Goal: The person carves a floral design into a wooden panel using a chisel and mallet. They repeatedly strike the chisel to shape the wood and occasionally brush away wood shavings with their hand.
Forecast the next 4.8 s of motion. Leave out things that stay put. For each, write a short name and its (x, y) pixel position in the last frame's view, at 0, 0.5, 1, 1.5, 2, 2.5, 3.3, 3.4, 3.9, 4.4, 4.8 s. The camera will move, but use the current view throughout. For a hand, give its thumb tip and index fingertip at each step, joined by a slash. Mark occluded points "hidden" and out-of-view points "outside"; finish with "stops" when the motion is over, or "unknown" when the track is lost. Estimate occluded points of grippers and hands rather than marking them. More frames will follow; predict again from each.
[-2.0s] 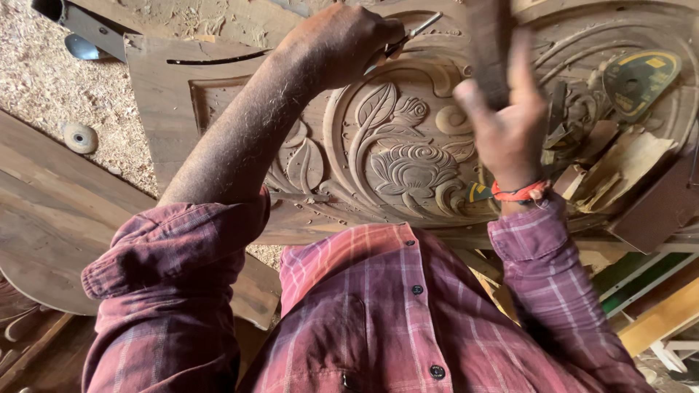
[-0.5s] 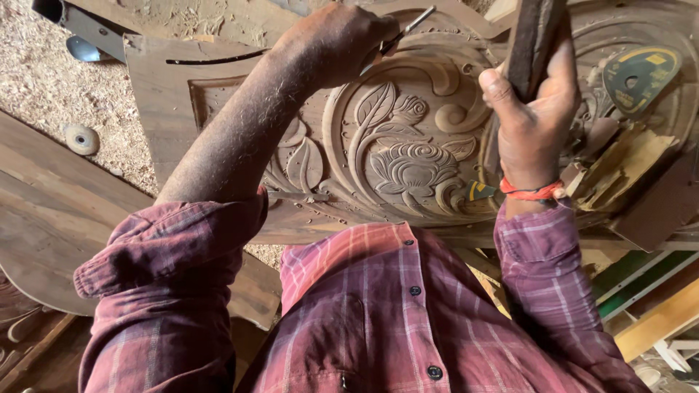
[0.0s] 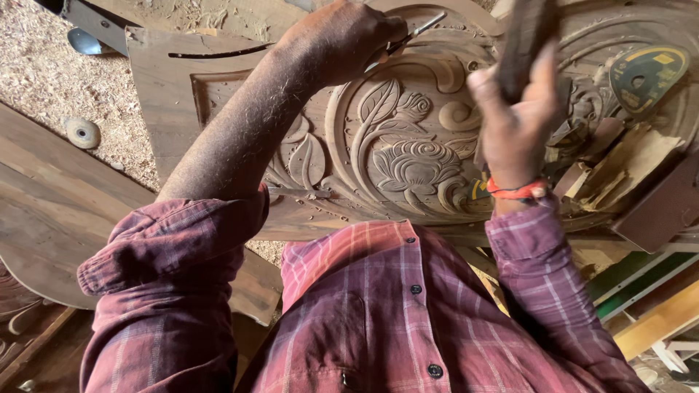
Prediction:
thin metal chisel: (404, 40) (401, 40) (404, 35) (405, 34) (400, 34) (400, 22) (398, 34) (399, 34) (396, 34) (394, 33) (394, 29)
dark wooden mallet stick: (520, 63) (473, 62) (505, 63) (530, 65) (489, 59) (535, 56) (491, 58) (523, 54) (495, 50) (478, 48) (496, 43)
left hand: (387, 48)/(391, 39) (381, 49)/(390, 42) (384, 49)/(390, 38) (383, 46)/(390, 36) (381, 46)/(387, 39) (385, 35)/(385, 31) (383, 48)/(385, 38) (383, 49)/(384, 37) (378, 50)/(381, 43) (378, 47)/(379, 42) (370, 47)/(377, 38)
right hand: (475, 78)/(531, 23) (454, 92)/(504, 24) (476, 81)/(532, 12) (503, 65)/(572, 9) (477, 68)/outside (505, 53)/outside (470, 85)/(522, 12) (483, 73)/(537, 5) (476, 74)/(492, 37) (481, 89)/(512, 6) (490, 78)/(520, 0)

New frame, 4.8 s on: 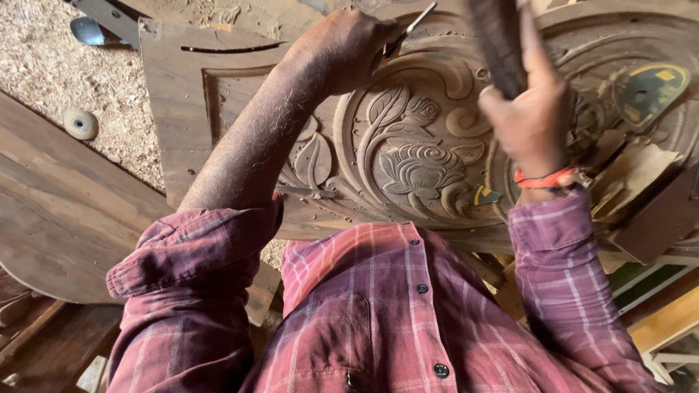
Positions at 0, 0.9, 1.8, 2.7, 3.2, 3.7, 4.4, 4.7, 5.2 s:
thin metal chisel: (403, 36) (392, 31) (401, 33) (399, 28) (398, 32) (397, 30) (388, 35) stops
dark wooden mallet stick: (501, 55) (534, 44) (532, 46) (529, 36) (471, 44) (495, 42) (464, 38) (480, 38) (483, 38)
left hand: (380, 52)/(386, 44) (372, 44)/(376, 40) (378, 53)/(385, 37) (377, 49)/(387, 29) (377, 43)/(390, 30) (373, 50)/(386, 32) (373, 49)/(377, 38) (370, 48)/(373, 45) (360, 54)/(370, 42)
right hand: (494, 88)/(526, 15) (504, 67)/outside (500, 70)/outside (497, 71)/outside (494, 72)/outside (495, 75)/(525, 1) (483, 75)/(495, 2) (484, 64)/(501, 0) (488, 74)/outside

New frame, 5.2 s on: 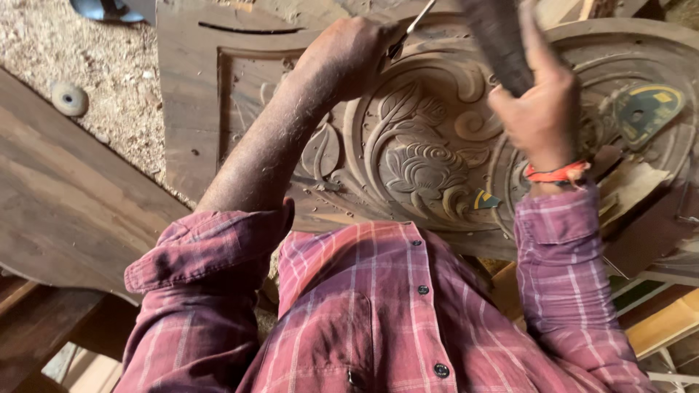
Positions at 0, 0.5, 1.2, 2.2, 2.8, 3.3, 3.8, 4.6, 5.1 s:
thin metal chisel: (405, 35) (404, 27) (406, 35) (397, 35) (394, 27) (396, 31) (390, 30) (395, 33) (396, 32)
dark wooden mallet stick: (502, 49) (518, 49) (489, 51) (538, 35) (525, 40) (527, 39) (538, 34) (510, 40) (521, 35)
left hand: (378, 49)/(389, 39) (390, 37)/(387, 33) (386, 52)/(395, 39) (379, 53)/(388, 39) (385, 44)/(385, 36) (378, 46)/(381, 40) (379, 47)/(379, 38) (378, 50)/(376, 44) (373, 50)/(383, 38)
right hand: (502, 85)/(529, 5) (498, 84)/(543, 10) (495, 88)/(524, 12) (516, 57)/outside (500, 66)/outside (500, 64)/outside (515, 56)/outside (493, 68)/outside (490, 65)/outside

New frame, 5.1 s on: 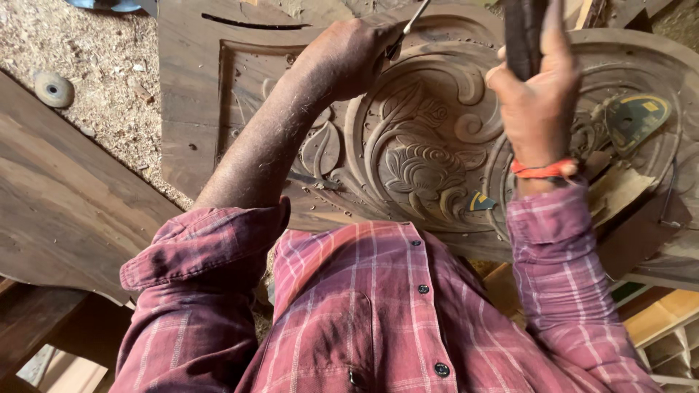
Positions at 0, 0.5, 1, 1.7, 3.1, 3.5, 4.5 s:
thin metal chisel: (402, 34) (400, 38) (399, 32) (398, 34) (333, 115) (337, 137) (337, 157)
dark wooden mallet stick: (524, 44) (472, 42) (512, 42) (512, 40) (540, 151) (532, 198) (504, 215)
left hand: (378, 50)/(388, 39) (379, 54)/(389, 36) (375, 50)/(388, 35) (375, 50)/(381, 38) (341, 97)/(343, 88) (338, 122)/(347, 111) (339, 147)/(347, 134)
right hand: (493, 71)/outside (503, 74)/(524, 0) (500, 72)/outside (495, 72)/outside (516, 192)/(553, 138) (507, 221)/(555, 196) (480, 225)/(537, 209)

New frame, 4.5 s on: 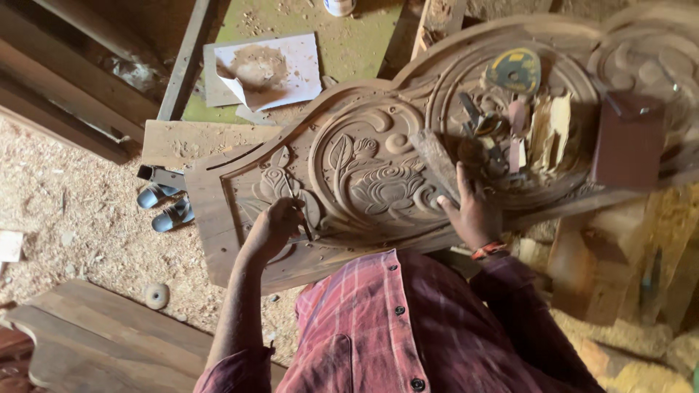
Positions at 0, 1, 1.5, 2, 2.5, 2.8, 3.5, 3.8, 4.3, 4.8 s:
thin metal chisel: (303, 222) (366, 266) (369, 250) (342, 247) (319, 208) (309, 193) (332, 113) (351, 112) (377, 110) (379, 104)
dark wooden mallet stick: (446, 180) (437, 193) (448, 219) (447, 204) (453, 196) (450, 193) (440, 200) (430, 196) (433, 163) (434, 146)
left hand: (297, 215)/(301, 205) (371, 271)/(368, 260) (372, 257)/(370, 249) (347, 254)/(347, 246) (325, 196)/(324, 199) (310, 179)/(301, 170) (334, 122)/(336, 101) (349, 102)/(375, 101) (375, 103)/(370, 104) (378, 98)/(374, 102)
right hand: (437, 199)/(461, 159) (427, 211)/(452, 169) (416, 195)/(414, 169) (396, 146)/(415, 151) (449, 226)/(467, 183) (446, 223)/(468, 185) (437, 205)/(434, 209) (414, 211)/(423, 210) (406, 186)/(421, 177) (407, 153)/(435, 143)

